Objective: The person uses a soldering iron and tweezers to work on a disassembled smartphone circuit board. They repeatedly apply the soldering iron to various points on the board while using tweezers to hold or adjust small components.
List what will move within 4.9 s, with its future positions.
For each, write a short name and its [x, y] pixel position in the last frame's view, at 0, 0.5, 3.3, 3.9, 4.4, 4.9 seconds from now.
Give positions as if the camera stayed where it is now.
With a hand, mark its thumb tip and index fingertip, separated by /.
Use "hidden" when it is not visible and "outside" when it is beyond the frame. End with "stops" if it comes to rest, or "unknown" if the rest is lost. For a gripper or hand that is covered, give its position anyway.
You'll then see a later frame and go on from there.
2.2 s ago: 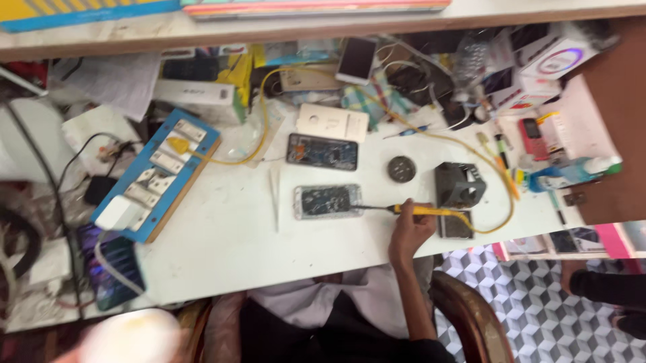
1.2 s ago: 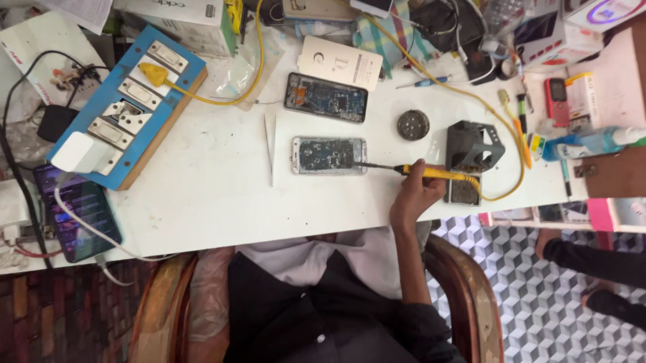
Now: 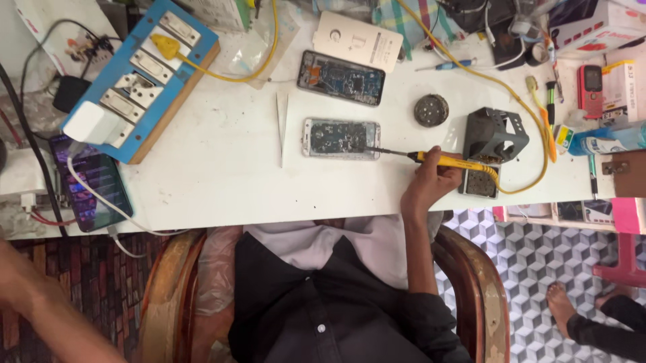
metal tweezers: [282, 129] [282, 129] [282, 129] [282, 129] [282, 125] [330, 119]
left hand: [31, 222]/[2, 229] [48, 233]/[22, 239] unknown

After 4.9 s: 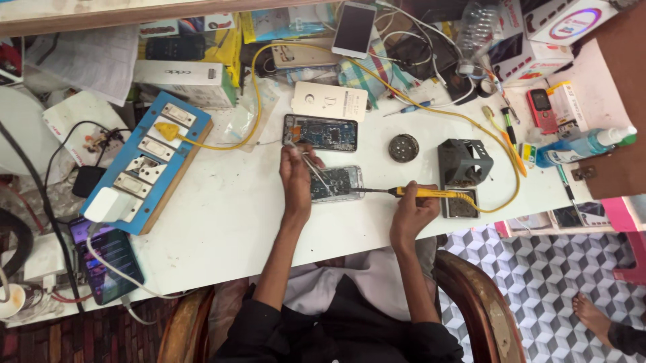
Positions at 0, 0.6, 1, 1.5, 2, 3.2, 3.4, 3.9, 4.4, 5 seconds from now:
metal tweezers: [314, 169] [294, 169] [296, 166] [297, 177] [300, 177] [304, 181] stops
left hand: [291, 143]/[305, 146] [277, 151]/[286, 150] [281, 150]/[288, 149] [289, 164]/[301, 166] [289, 161]/[299, 165] [298, 171]/[309, 173] [300, 170]/[309, 172] [296, 172]/[306, 177] [297, 174]/[307, 179] [301, 176]/[310, 182]

